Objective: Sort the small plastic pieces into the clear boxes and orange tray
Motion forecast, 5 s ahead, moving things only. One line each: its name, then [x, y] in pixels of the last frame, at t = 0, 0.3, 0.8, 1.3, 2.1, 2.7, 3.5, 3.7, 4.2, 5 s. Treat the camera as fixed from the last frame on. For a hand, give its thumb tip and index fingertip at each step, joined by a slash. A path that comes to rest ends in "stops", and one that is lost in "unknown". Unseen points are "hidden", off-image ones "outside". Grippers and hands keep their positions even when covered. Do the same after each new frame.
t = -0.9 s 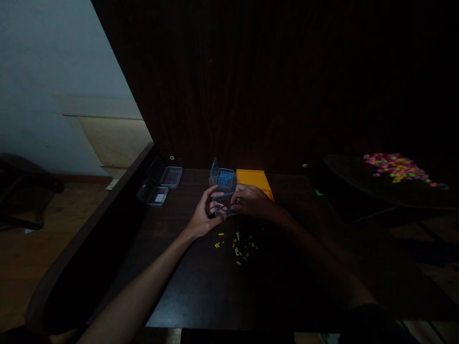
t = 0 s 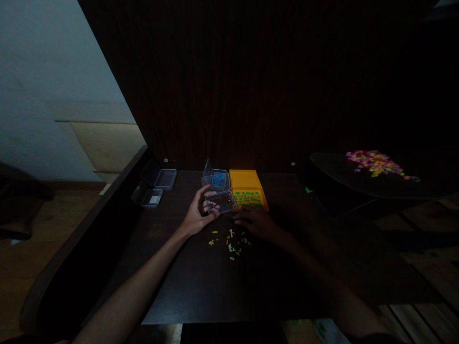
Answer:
right hand: [237, 222]/[233, 220] [239, 223]/[236, 223] [240, 227]/[238, 227] [242, 226]/[240, 226] [240, 224]/[234, 225] [244, 221]/[236, 219] [242, 225]/[238, 220] [246, 223]/[240, 218] [244, 224]/[240, 221] [242, 223]/[242, 223]

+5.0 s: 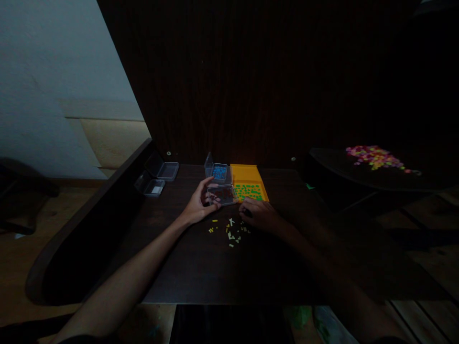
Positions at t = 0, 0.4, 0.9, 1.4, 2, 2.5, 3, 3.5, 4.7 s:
right hand: [242, 214]/[241, 214] [233, 202]/[231, 201] [225, 200]/[220, 200] [241, 203]/[236, 205] [241, 217]/[240, 216] [233, 200]/[231, 200] [234, 199]/[228, 201] [237, 200]/[227, 202] [245, 223]/[242, 224]

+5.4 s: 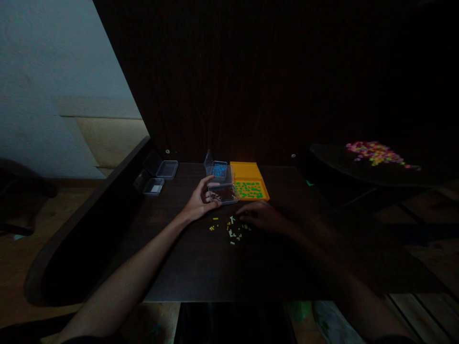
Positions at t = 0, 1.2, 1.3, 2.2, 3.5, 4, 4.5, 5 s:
right hand: [240, 218]/[236, 217] [239, 216]/[238, 217] [240, 216]/[239, 217] [244, 218]/[240, 216] [237, 200]/[235, 201] [238, 198]/[233, 198] [241, 201]/[235, 204] [239, 222]/[237, 222]

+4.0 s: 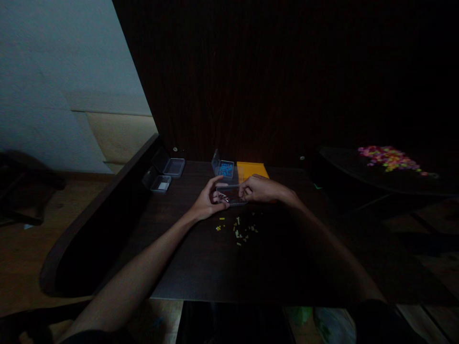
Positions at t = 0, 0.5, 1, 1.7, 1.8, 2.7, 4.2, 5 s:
right hand: [245, 199]/[240, 198] [249, 202]/[242, 205] [245, 223]/[243, 223] [242, 222]/[240, 222] [242, 222]/[240, 221] [247, 217]/[243, 218] [242, 220]/[244, 218] [243, 222]/[243, 219]

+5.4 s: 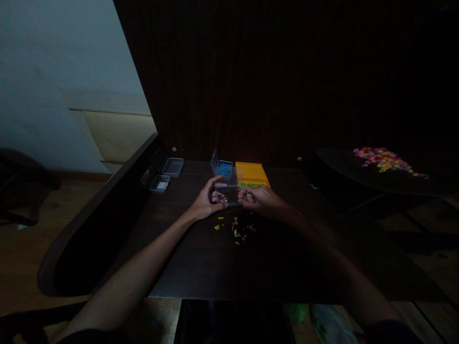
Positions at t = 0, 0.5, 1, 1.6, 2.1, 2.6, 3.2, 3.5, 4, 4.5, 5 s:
right hand: [241, 203]/[240, 202] [233, 202]/[233, 203] [239, 200]/[233, 202] [244, 195]/[234, 198] [244, 216]/[236, 214] [242, 215]/[237, 215] [244, 214]/[238, 212] [240, 214]/[235, 211] [237, 215]/[232, 212] stops

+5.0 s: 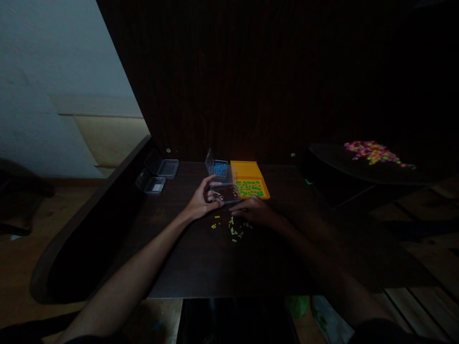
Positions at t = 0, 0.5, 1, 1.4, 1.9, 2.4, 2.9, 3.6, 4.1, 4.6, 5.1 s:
right hand: [233, 215]/[228, 214] [234, 211]/[235, 211] [221, 199]/[218, 199] [220, 202]/[216, 202] [232, 206]/[229, 206] [233, 220]/[228, 221] [231, 216]/[227, 216] [236, 216]/[229, 212] [235, 217]/[234, 218] [232, 216]/[226, 215] [234, 217]/[232, 216]

